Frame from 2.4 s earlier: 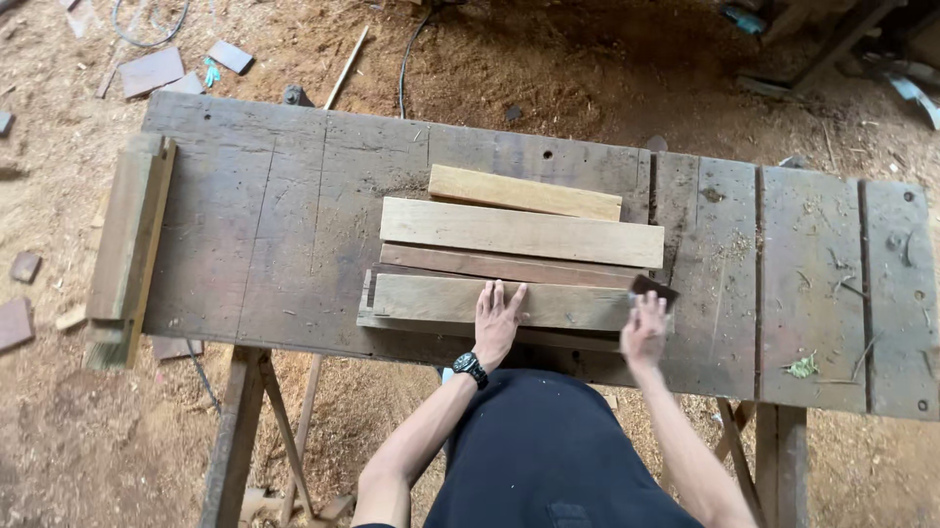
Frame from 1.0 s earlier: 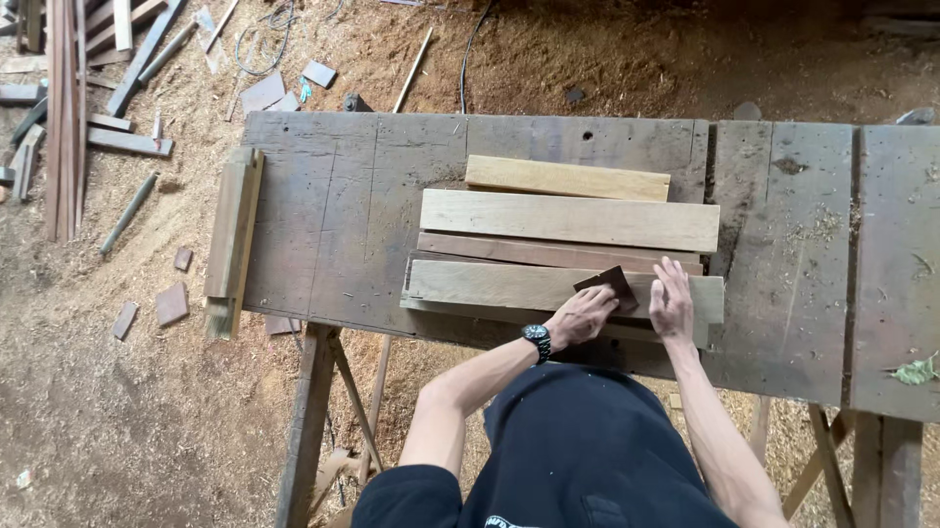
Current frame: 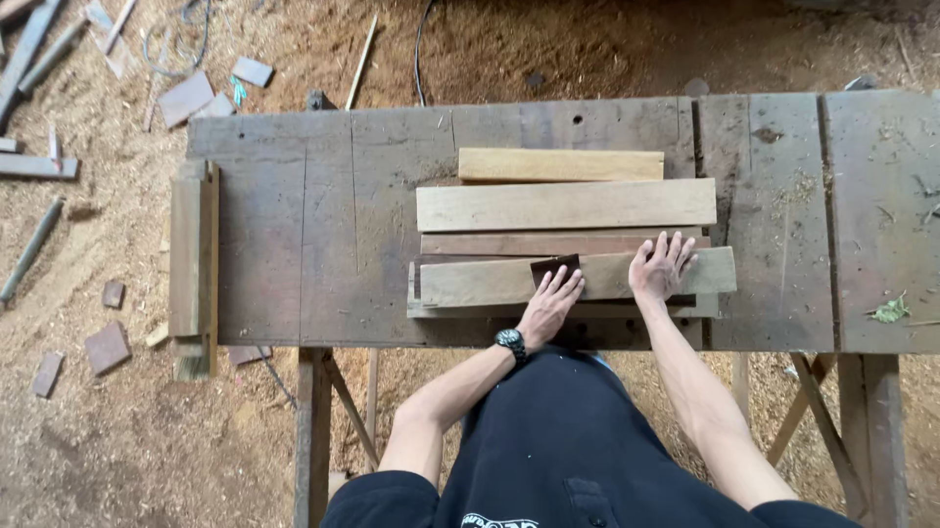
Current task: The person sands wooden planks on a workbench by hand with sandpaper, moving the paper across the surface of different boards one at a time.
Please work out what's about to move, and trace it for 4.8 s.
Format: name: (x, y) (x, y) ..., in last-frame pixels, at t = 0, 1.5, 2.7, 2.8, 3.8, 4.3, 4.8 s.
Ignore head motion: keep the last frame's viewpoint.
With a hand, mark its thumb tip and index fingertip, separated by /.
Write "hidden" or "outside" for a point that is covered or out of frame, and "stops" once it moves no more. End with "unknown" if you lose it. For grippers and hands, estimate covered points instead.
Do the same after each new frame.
dark brown sandpaper piece: (555, 273) (572, 263) (535, 276) (495, 281) (489, 274) (536, 250) (481, 250)
left hand: (567, 307)/(581, 283) (574, 288)/(585, 266) (531, 305)/(547, 284) (487, 306)/(508, 285) (501, 294)/(503, 274) (551, 272)/(551, 250) (501, 263)/(496, 248)
right hand: (648, 243)/(665, 232) (648, 238)/(661, 221) (648, 245)/(657, 230) (648, 245)/(657, 230) (590, 252)/(592, 228) (600, 266)/(592, 238) (599, 292)/(601, 244)

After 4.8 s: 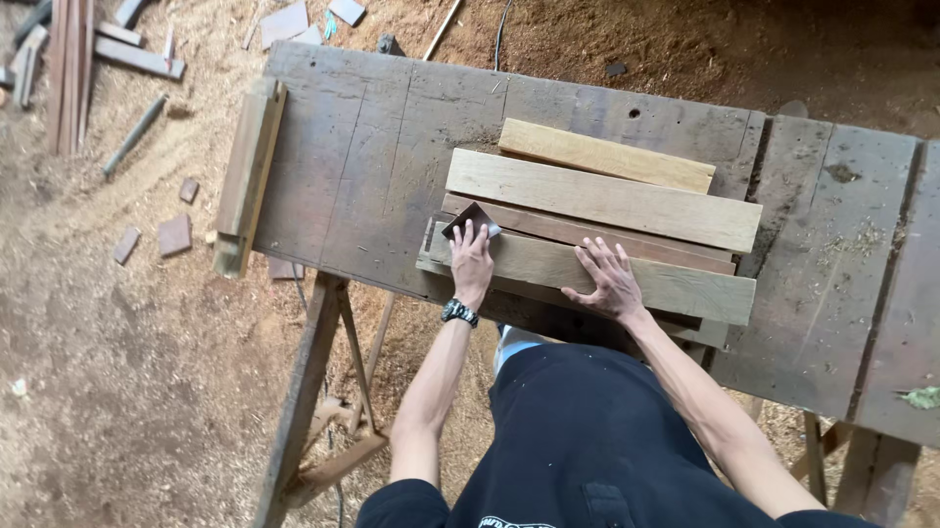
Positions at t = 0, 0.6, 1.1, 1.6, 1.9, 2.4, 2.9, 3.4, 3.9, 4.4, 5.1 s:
dark brown sandpaper piece: (470, 224) (452, 223) (433, 223) (423, 227) (432, 220) (450, 220) (448, 236) (475, 242) (436, 241) (421, 241) (416, 237)
left hand: (485, 241)/(485, 226) (457, 238)/(463, 226) (434, 239)/(442, 228) (428, 239)/(434, 227) (430, 237)/(439, 224) (445, 244)/(458, 226) (450, 258)/(458, 239) (464, 263)/(479, 240) (430, 263)/(441, 242) (423, 262)/(427, 241) (417, 269)/(421, 245)
right hand: (567, 293)/(582, 247) (552, 307)/(568, 259) (544, 310)/(560, 261) (547, 308)/(558, 259) (550, 305)/(564, 257) (561, 306)/(577, 258) (567, 301)/(580, 253) (567, 294)/(581, 245) (559, 299)/(572, 251) (550, 304)/(563, 254) (547, 297)/(560, 247)

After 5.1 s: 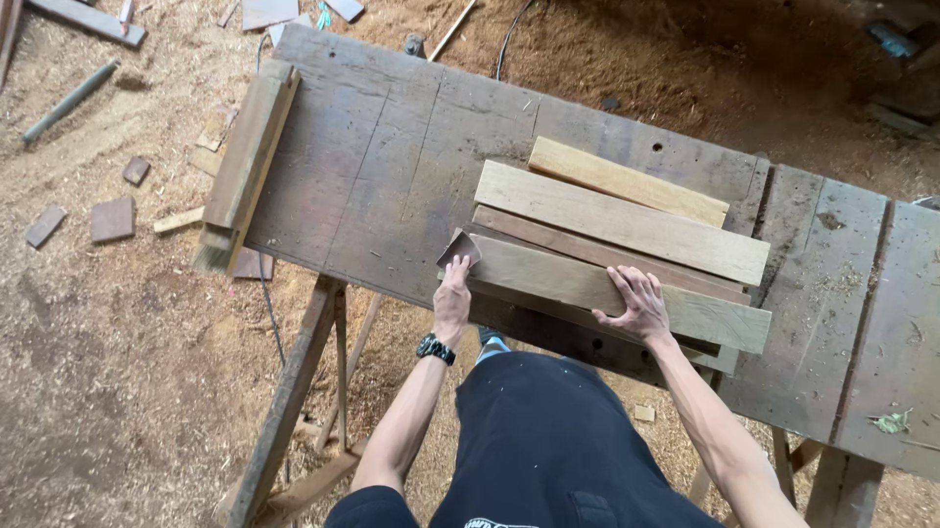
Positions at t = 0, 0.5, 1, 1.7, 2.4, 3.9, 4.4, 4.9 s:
left hand: (456, 284)/(463, 259) (459, 285)/(457, 261) (468, 273)/(464, 255) (473, 265)/(471, 240) (471, 284)/(482, 257) (470, 265)/(464, 250) (466, 267)/(463, 250) (463, 271)/(462, 259)

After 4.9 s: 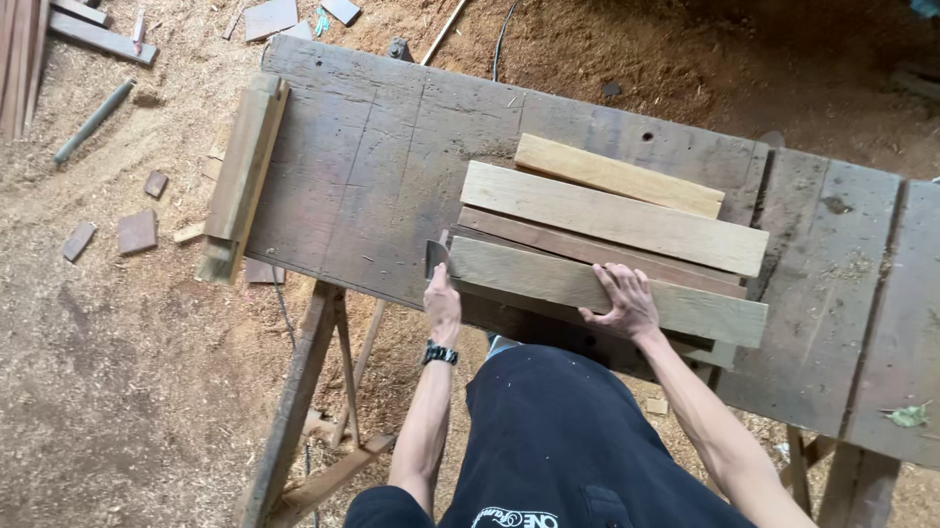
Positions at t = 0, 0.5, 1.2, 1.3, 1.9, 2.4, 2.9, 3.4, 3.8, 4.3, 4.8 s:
dark brown sandpaper piece: (436, 260) (443, 268) (445, 250) (439, 243) (430, 251) (435, 248) (493, 255) (667, 322) (685, 329) (662, 219) (632, 237)
long greenish-tan wooden plank: (605, 290) (609, 299) (599, 291) (599, 291) (599, 291) (599, 291) (599, 291) (599, 291) (603, 300) (597, 243) (566, 189)
left hand: (444, 277)/(444, 264) (447, 285)/(448, 268) (443, 277)/(449, 253) (443, 269)/(444, 247) (437, 272)/(434, 254) (440, 271)/(439, 255) (482, 286)/(498, 267) (578, 319)/(597, 260) (574, 318)/(596, 268) (591, 296)/(557, 247) (612, 197)/(556, 202)
right hand: (582, 313)/(599, 265) (585, 319)/(600, 272) (514, 300)/(522, 260) (499, 297)/(506, 259) (494, 291)/(502, 254) (500, 290)/(507, 253) (525, 282)/(533, 252) (688, 318)/(689, 314) (714, 337)/(715, 335) (686, 220)/(684, 211) (662, 249)/(659, 254)

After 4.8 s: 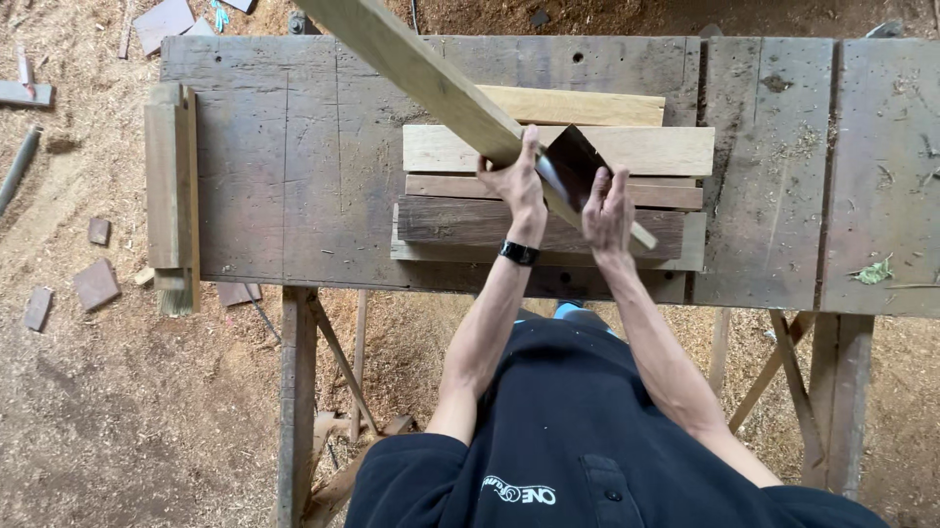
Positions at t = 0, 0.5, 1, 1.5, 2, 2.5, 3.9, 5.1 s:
dark brown sandpaper piece: (571, 167) (613, 172) (604, 159) (610, 178) (608, 192) (607, 187) (666, 189) (710, 187)
long greenish-tan wooden plank: (492, 132) (562, 218) (554, 201) (550, 213) (547, 218) (544, 218) stops
left hand: (536, 131)/(487, 148) (546, 228)/(552, 233) (563, 230)/(563, 196) (561, 226)/(555, 193) (560, 228)/(555, 194) (557, 230)/(553, 197) (556, 225)/(553, 194) (557, 219)/(561, 189)
right hand: (603, 173)/(604, 177) (642, 164)/(648, 166) (626, 154)/(631, 155) (627, 178)/(634, 168) (621, 201)/(619, 177) (599, 205)/(595, 184) (655, 202)/(650, 197) (691, 194)/(695, 182)

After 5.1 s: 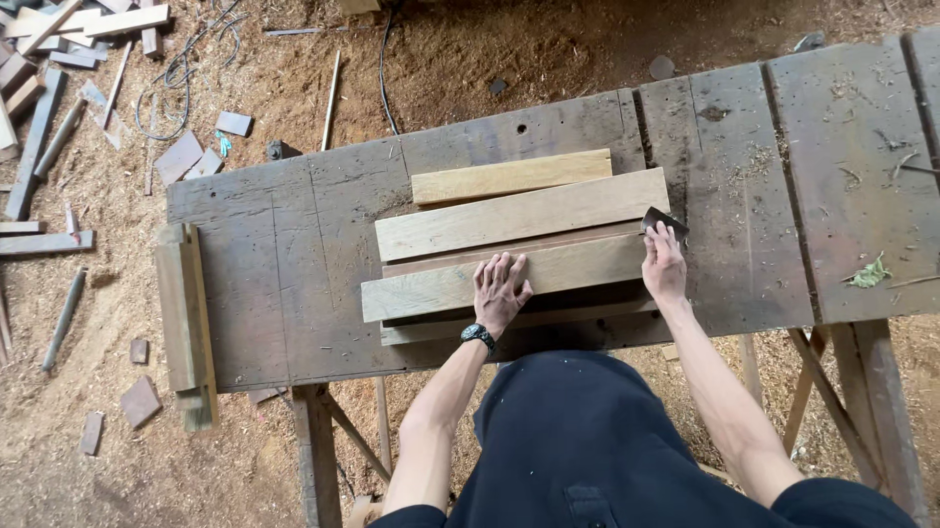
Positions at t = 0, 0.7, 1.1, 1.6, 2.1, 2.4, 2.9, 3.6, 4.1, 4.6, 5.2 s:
dark brown sandpaper piece: (664, 226) (656, 236) (661, 242) (659, 255) (660, 265) (656, 233) (655, 233) (661, 262) (660, 265) (659, 260) (653, 238)
left hand: (525, 282)/(521, 255) (521, 286)/(515, 258) (532, 290)/(537, 263) (593, 303)/(601, 273) (597, 301)/(604, 269) (597, 302)/(603, 270) (594, 300)/(601, 269) (589, 301)/(595, 269) stops
right hand: (648, 235)/(649, 224) (638, 248)/(640, 235) (638, 256)/(639, 241) (639, 273)/(638, 256) (643, 280)/(641, 263) (642, 252)/(641, 234) (641, 251)/(640, 235) (639, 272)/(642, 256) (638, 274)/(641, 259) (639, 268)/(644, 253) (644, 255)/(647, 239)

